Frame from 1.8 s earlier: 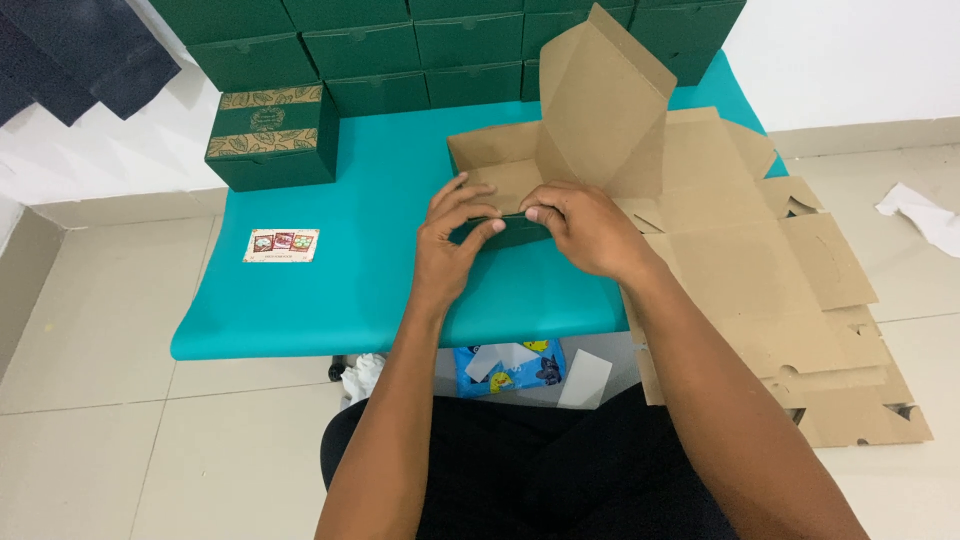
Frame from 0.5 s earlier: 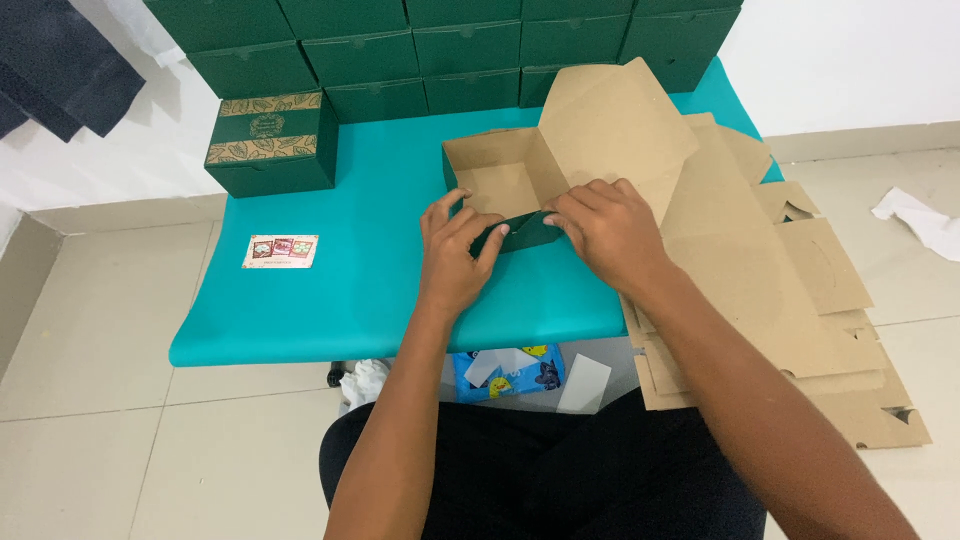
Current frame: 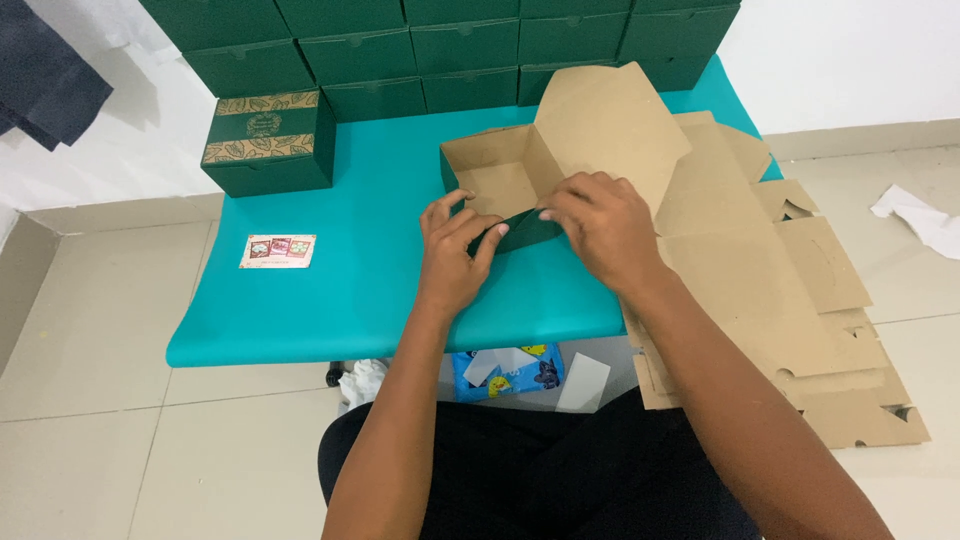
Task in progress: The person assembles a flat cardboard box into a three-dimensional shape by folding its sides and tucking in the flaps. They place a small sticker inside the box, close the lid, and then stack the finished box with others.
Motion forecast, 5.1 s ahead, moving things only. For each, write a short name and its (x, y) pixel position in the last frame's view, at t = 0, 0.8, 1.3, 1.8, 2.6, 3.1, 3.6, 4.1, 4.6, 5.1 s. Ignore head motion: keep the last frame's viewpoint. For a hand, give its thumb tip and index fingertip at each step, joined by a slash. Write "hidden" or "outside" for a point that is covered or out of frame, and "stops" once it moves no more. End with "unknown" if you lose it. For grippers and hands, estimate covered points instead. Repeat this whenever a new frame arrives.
green cardboard box with leaf-patterned lid: (510, 187) (512, 185) (506, 184) (501, 183) (500, 183) (498, 183) (498, 183) (510, 197) (511, 205) (514, 222)
left hand: (504, 226)/(504, 224) (501, 223)/(507, 218) (500, 222)/(505, 215) (500, 222)/(505, 216) (506, 225)/(508, 221) (499, 221)/(504, 217) (497, 216)/(484, 196) (453, 200)/(429, 178) (461, 199)/(395, 161) (431, 192)/(412, 172)
right hand: (547, 207)/(547, 208) (548, 205)/(543, 215) (548, 206)/(542, 216) (537, 203)/(531, 212) (521, 210)/(526, 213) (521, 220)/(518, 220) (537, 214)/(522, 216) (569, 173)/(554, 177) (564, 113)/(603, 57) (591, 183)/(594, 155)

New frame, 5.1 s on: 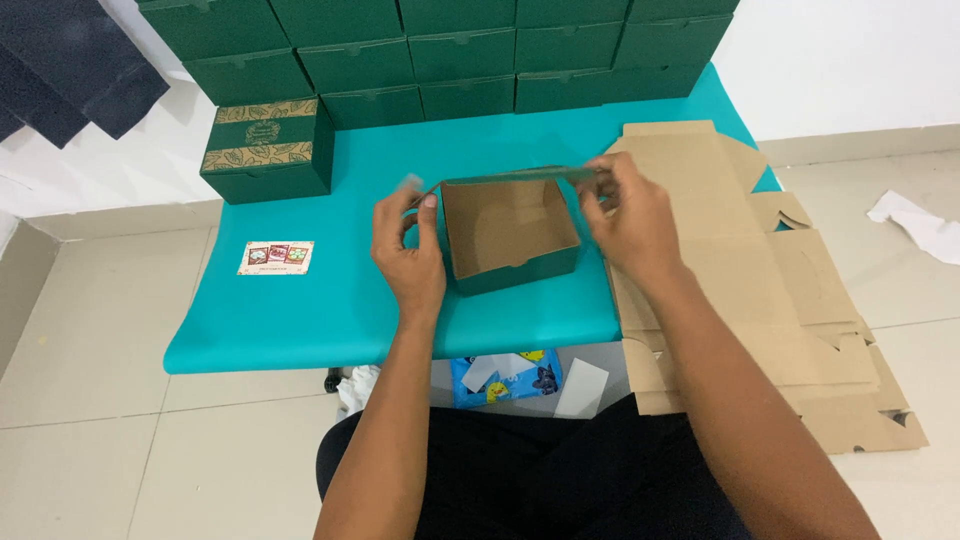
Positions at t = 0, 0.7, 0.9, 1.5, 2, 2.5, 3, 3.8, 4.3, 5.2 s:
green cardboard box with leaf-patterned lid: (510, 228) (497, 215) (496, 215) (506, 211) (508, 211) (507, 208) (515, 205) stops
left hand: (427, 199)/(409, 179) (439, 214)/(442, 204) (438, 215)/(439, 207) (448, 215)/(448, 204) (451, 214)/(450, 201) (468, 221)/(440, 186) (507, 237)/(455, 183) (496, 230)/(470, 195) (492, 224)/(460, 186) (490, 224)/(457, 188)
right hand: (586, 190)/(589, 161) (560, 229)/(545, 176) (562, 234)/(542, 176) (558, 219)/(556, 179) (562, 226)/(562, 189) (566, 224)/(563, 187) (546, 236)/(552, 181) (554, 237)/(543, 201) (553, 237)/(546, 203) (553, 239)/(551, 197)

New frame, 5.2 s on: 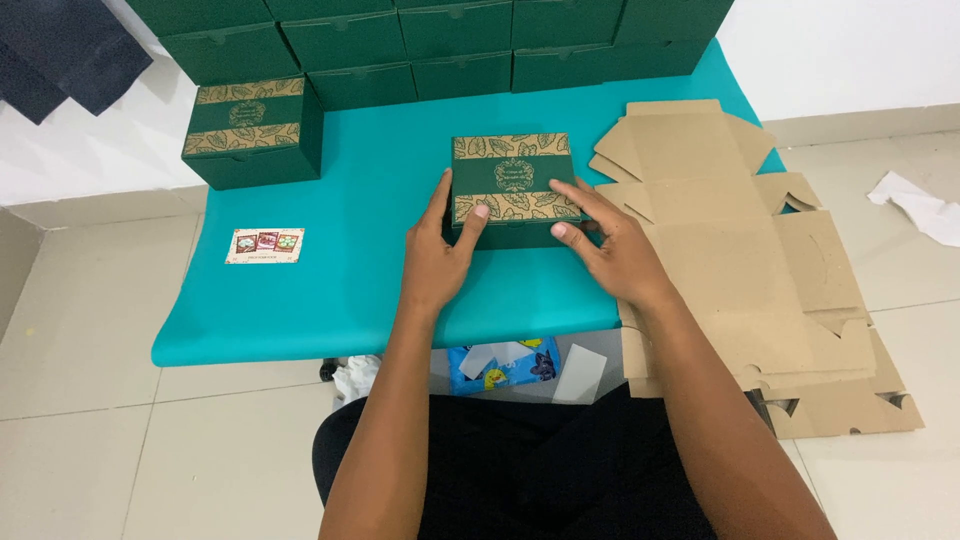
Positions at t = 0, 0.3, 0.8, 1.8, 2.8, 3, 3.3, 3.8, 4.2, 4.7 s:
green cardboard box with leaf-patterned lid: (514, 187) (513, 182) (503, 176) (499, 174) (498, 176) stops
left hand: (488, 210)/(453, 172) (484, 206)/(449, 160) (465, 199)/(448, 161) (457, 191)/(434, 178) (456, 192)/(435, 185) (453, 192)/(433, 185) (451, 189)/(432, 184) stops

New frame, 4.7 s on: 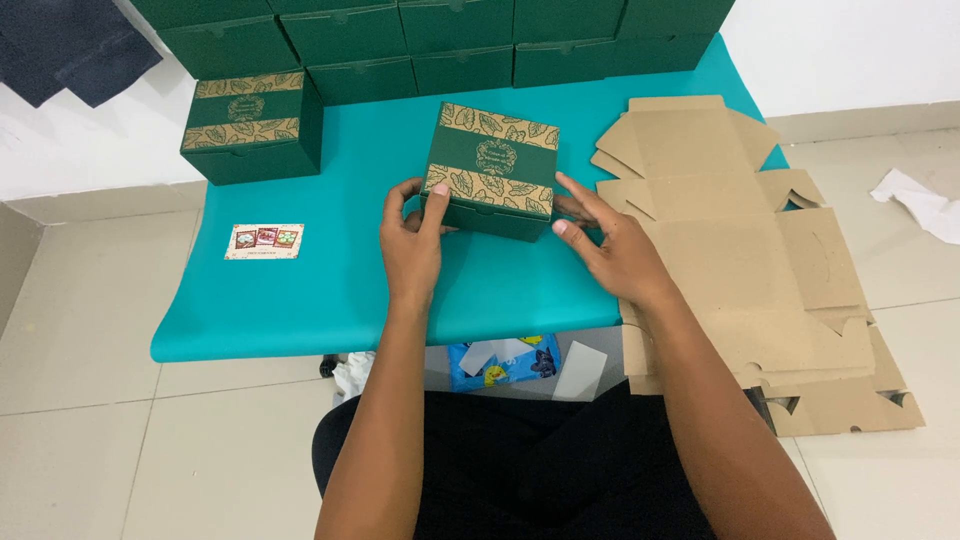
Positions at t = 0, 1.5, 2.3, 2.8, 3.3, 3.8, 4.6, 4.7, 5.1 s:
green cardboard box with leaf-patterned lid: (492, 170) (494, 170) (493, 170) (492, 170) (490, 166) (242, 51) (225, 101) (219, 96) (227, 92)
left hand: (445, 186)/(428, 178) (449, 187)/(430, 180) (449, 187)/(429, 179) (447, 187)/(428, 179) (443, 188)/(420, 176) (187, 94)/(180, 104) (311, 136)/(145, 122) (292, 127)/(124, 122) (315, 138)/(147, 102)

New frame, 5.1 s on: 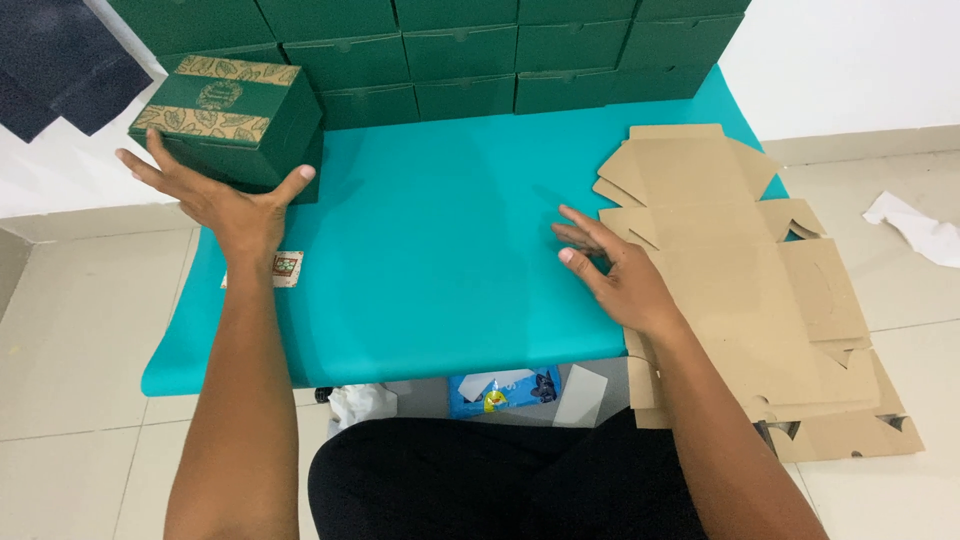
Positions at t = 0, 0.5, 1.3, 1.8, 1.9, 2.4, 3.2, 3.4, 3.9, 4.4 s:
flat brown cardboard box blank: (717, 272) (717, 272) (717, 272) (717, 272) (717, 272) (717, 272) (727, 273) (727, 269) (739, 265) (682, 285)
left hand: (315, 165)/(145, 130) (311, 164)/(142, 138) (319, 150)/(148, 141) (323, 148)/(148, 141) (324, 146)/(149, 140) (317, 140)/(127, 136) (432, 216)/(386, 172) (431, 215)/(389, 178) (432, 217)/(398, 184) (483, 262)/(435, 194)
right hand: (566, 257)/(562, 207) (566, 255)/(562, 206) (564, 257)/(559, 209) (563, 259)/(558, 212) (562, 258)/(558, 212) (565, 257)/(559, 212) (610, 255)/(634, 218) (639, 239)/(645, 224) (711, 241)/(720, 233) (695, 324)/(669, 285)

